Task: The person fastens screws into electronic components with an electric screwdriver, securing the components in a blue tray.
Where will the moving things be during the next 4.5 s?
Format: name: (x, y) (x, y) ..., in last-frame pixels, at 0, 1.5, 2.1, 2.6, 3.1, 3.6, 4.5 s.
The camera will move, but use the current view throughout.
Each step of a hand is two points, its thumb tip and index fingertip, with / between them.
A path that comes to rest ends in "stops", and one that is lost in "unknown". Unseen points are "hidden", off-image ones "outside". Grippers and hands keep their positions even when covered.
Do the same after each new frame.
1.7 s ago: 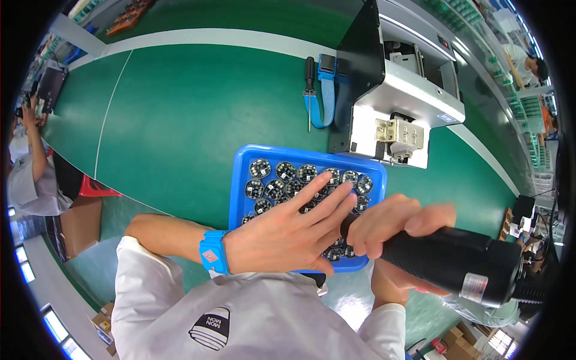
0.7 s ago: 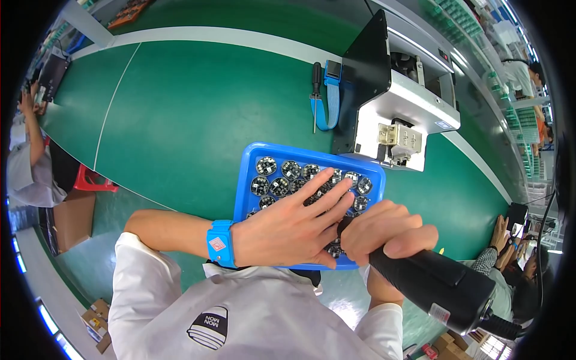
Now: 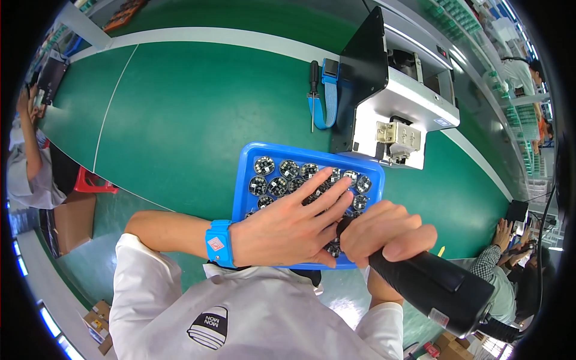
black electric screwdriver: (423, 282) (471, 170) (468, 166) (483, 164) (499, 180) (499, 167) (448, 228)
left hand: (332, 263)/(336, 217) (332, 217)/(342, 210) (309, 219)/(311, 214) (315, 257)/(324, 233) (320, 261)/(323, 218) unknown
right hand: (387, 270)/(394, 246) (507, 187)/(488, 120) (504, 186)/(477, 114) (521, 191)/(509, 117) (529, 242)/(525, 115) (523, 231)/(479, 85) (455, 270)/(417, 180)

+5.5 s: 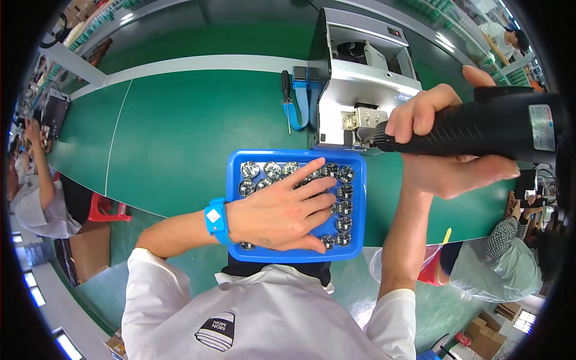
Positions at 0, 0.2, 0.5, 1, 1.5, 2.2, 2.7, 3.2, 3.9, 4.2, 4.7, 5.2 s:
black electric screwdriver: (468, 128) (465, 123) (461, 165) (428, 226) (409, 246) (415, 240) (482, 169) (483, 150) (473, 155) (464, 154) (472, 148) (466, 167)
left hand: (320, 251)/(324, 212) (319, 251)/(325, 213) (318, 248)/(323, 215) (317, 243)/(322, 216) (318, 240)/(324, 214) (314, 219)/(326, 209) (323, 225)/(330, 218) (318, 215)/(325, 208) (320, 220)/(327, 203) (300, 244)/(307, 232) (296, 268)/(301, 237) (299, 268)/(304, 233)
right hand: (519, 196)/(465, 56) (514, 182)/(443, 51) (509, 222)/(443, 85) (456, 279)/(420, 181) (404, 294)/(379, 211) (426, 283)/(381, 198) (531, 212)/(505, 82) (526, 201)/(491, 76) (524, 237)/(500, 74) (521, 235)/(498, 82) (523, 213)/(491, 81) (501, 230)/(485, 94)

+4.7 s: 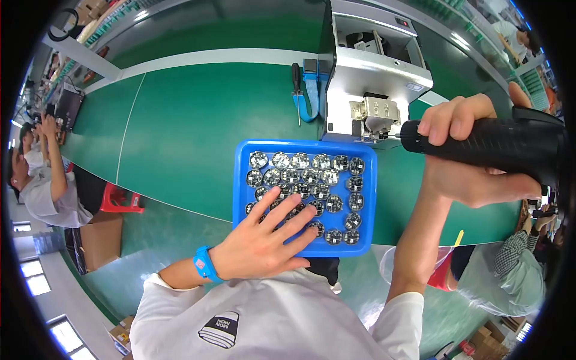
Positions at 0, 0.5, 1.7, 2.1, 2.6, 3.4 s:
black electric screwdriver: (486, 144) (480, 164) (414, 253) (407, 253) (395, 253) (483, 128)
left hand: (303, 264)/(310, 232) (307, 264)/(314, 229) (315, 264)/(315, 230) stops
right hand: (536, 216)/(505, 74) (514, 233)/(498, 86) (429, 314)/(406, 224) (422, 310)/(389, 228) (406, 315)/(363, 223) (546, 199)/(501, 57)

